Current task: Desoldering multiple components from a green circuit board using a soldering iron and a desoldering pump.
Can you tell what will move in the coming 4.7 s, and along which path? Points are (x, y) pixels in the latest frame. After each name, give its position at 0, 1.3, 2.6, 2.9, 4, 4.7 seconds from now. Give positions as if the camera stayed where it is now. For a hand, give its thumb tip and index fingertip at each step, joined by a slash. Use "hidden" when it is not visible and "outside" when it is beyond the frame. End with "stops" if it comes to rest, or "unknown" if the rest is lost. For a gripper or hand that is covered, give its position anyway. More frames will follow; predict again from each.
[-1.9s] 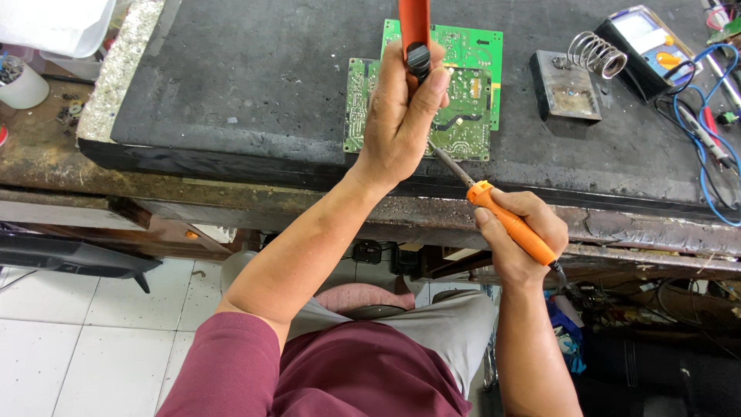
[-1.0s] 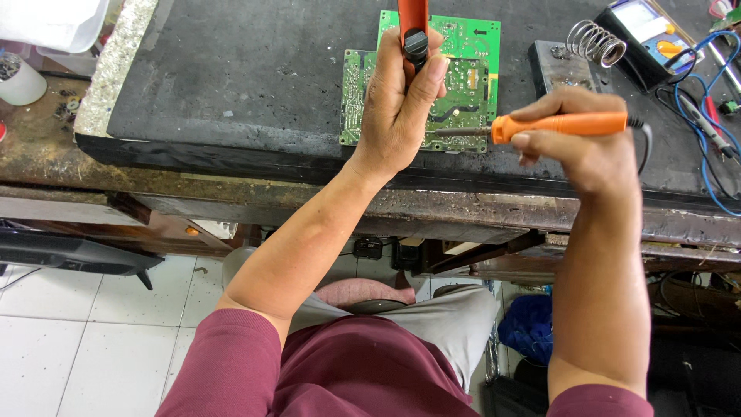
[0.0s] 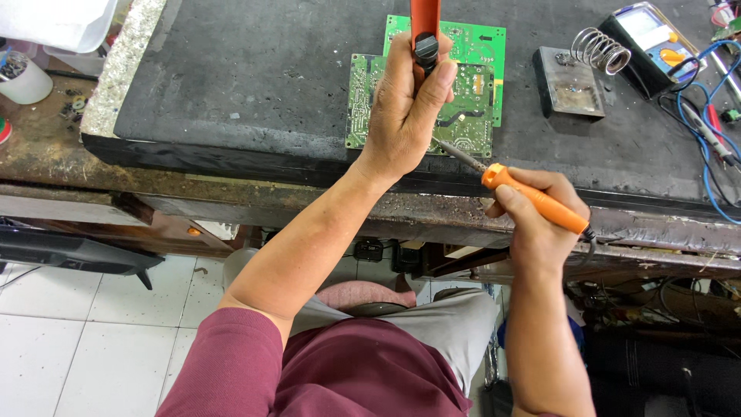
orange soldering iron: (512, 188) (494, 204) (499, 201) (501, 205) (507, 198) (529, 165)
right hand: (501, 187)/(512, 177) (483, 204)/(498, 195) (487, 203)/(502, 190) (489, 205)/(504, 192) (498, 190)/(505, 185) (516, 163)/(522, 156)

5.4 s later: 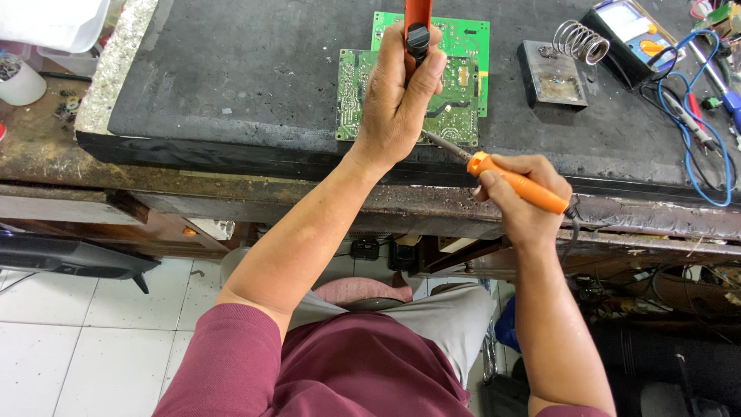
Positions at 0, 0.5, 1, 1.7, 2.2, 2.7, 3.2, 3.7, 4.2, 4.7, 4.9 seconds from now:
orange soldering iron: (498, 174) (495, 180) (496, 178) (560, 191) (511, 173) (503, 170) (501, 165) (517, 186) (504, 175) stops
red and black desoldering pump: (418, 42) (404, 41) (385, 39) (428, 83) (371, 135) (381, 44) (394, 35) (402, 73) (367, 115) (386, 55) (385, 52)
left hand: (435, 60)/(437, 42) (423, 55)/(427, 44) (401, 40)/(408, 32) (441, 120)/(455, 100) (371, 122)/(393, 144) (404, 56)/(406, 39) (417, 44)/(419, 33) (433, 115)/(435, 113) (363, 108)/(394, 126) (409, 67)/(409, 51) (408, 63)/(408, 53)
right hand: (484, 173)/(495, 165) (481, 178)/(492, 167) (482, 176)/(493, 167) (552, 191)/(562, 185) (501, 164)/(510, 156) (495, 164)/(498, 161) (492, 164)/(497, 158) (513, 179)/(517, 174) (497, 167)/(503, 160) (492, 171)/(497, 166) (494, 172)/(499, 167)

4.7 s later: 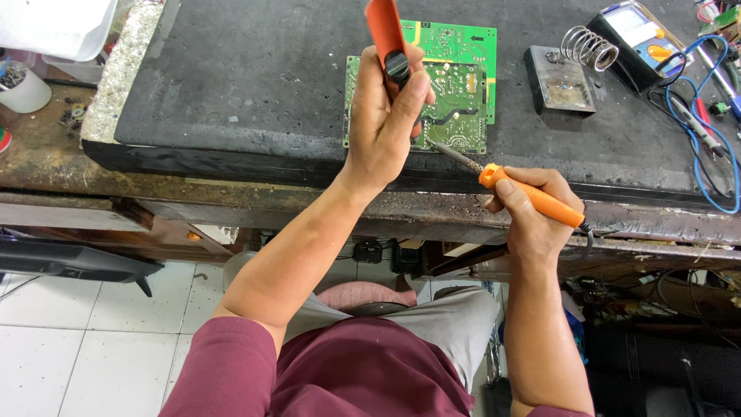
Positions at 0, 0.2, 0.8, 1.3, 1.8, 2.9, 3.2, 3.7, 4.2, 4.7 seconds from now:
red and black desoldering pump: (397, 67) (396, 64) (403, 64) (398, 61) (391, 63) (378, 114) (385, 78) (393, 66) (397, 66) (402, 65)
left hand: (421, 80)/(420, 63) (419, 76)/(420, 65) (423, 79)/(428, 66) (418, 72)/(421, 62) (409, 65)/(414, 55) (376, 118)/(405, 124) (409, 90)/(414, 73) (412, 74)/(418, 61) (415, 75)/(422, 66) (422, 75)/(426, 68)

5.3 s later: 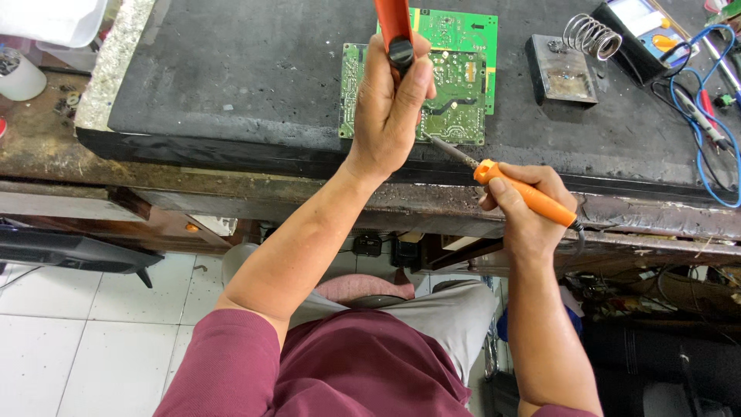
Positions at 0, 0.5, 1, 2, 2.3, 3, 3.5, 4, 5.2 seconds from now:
orange soldering iron: (502, 181) (502, 182) (507, 181) (523, 140) (523, 150) (521, 143) (521, 143) (527, 152) (511, 178)
red and black desoldering pump: (401, 53) (397, 52) (393, 51) (397, 51) (389, 53) (382, 52) (388, 48) (474, 52) (398, 193)
left hand: (421, 66)/(425, 58) (419, 65)/(423, 56) (414, 63)/(418, 56) (418, 65)/(422, 53) (411, 61)/(416, 51) (404, 59)/(409, 48) (410, 57)/(418, 48) (479, 92)/(482, 87) (398, 212)/(389, 201)
right hand: (495, 178)/(504, 174) (497, 179)/(504, 174) (498, 176)/(505, 172) (514, 136)/(517, 136) (513, 145)/(520, 147) (512, 136)/(519, 143) (514, 138)/(518, 142) (513, 143)/(518, 144) (503, 176)/(513, 164)

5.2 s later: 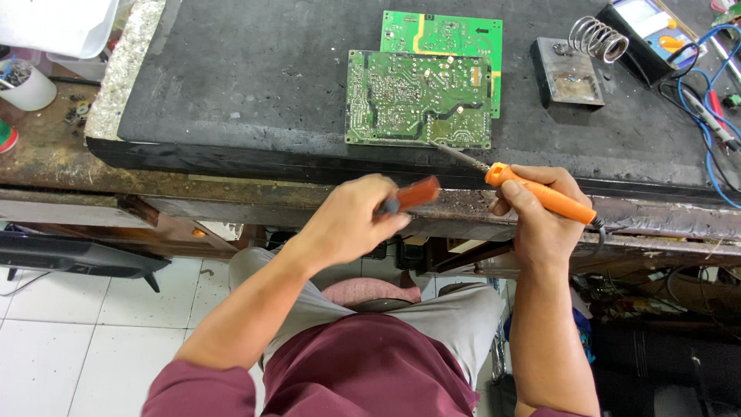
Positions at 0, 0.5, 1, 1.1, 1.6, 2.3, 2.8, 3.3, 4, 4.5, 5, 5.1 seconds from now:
orange soldering iron: (516, 183) (490, 198) (408, 204) (421, 210) (505, 182) (502, 190) (465, 176) (468, 160) (509, 181) stops
red and black desoldering pump: (403, 199) (343, 240) (291, 276) (303, 285) (326, 301) (335, 233) (388, 186) (405, 173) (407, 121) stops
wooden tool drawer: (399, 231) (371, 234) (334, 250) (330, 265) (334, 235) (344, 233) stops
blue and white solder wire spool: hidden hidden hidden hidden hidden (326, 245) (404, 196) hidden hidden hidden hidden hidden
left hand: (403, 218)/(394, 207) (345, 259)/(344, 236) (283, 287)/(290, 265) (292, 296)/(302, 275) (318, 312)/(323, 296) (325, 257)/(323, 235) (408, 211)/(416, 189) (421, 187)/(425, 173) (403, 145)/(393, 124) stops
right hand: (508, 181)/(518, 168) (472, 199)/(488, 181) (398, 211)/(404, 197) (409, 215)/(418, 201) (489, 179)/(506, 166) (485, 188)/(503, 177) (432, 196)/(460, 167) (438, 173)/(462, 155) (498, 177)/(509, 167) stops

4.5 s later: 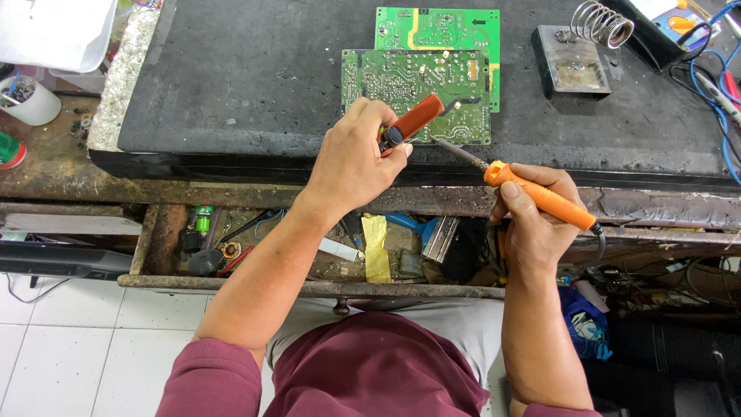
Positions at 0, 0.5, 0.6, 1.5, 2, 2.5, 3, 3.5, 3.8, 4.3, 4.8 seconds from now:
red and black desoldering pump: (406, 125) (404, 127) (406, 126) (407, 128) (390, 98) (278, 40) (317, 92) (358, 77) (367, 73) (375, 70) (376, 69)
left hand: (403, 154)/(393, 131) (402, 152)/(392, 132) (403, 154)/(393, 132) (404, 154)/(395, 134) (389, 128)/(376, 106) (299, 65)/(256, 41) (346, 107)/(341, 97) (385, 89)/(381, 78) (394, 89)/(394, 69) (398, 82)/(400, 62) (403, 82)/(401, 67)

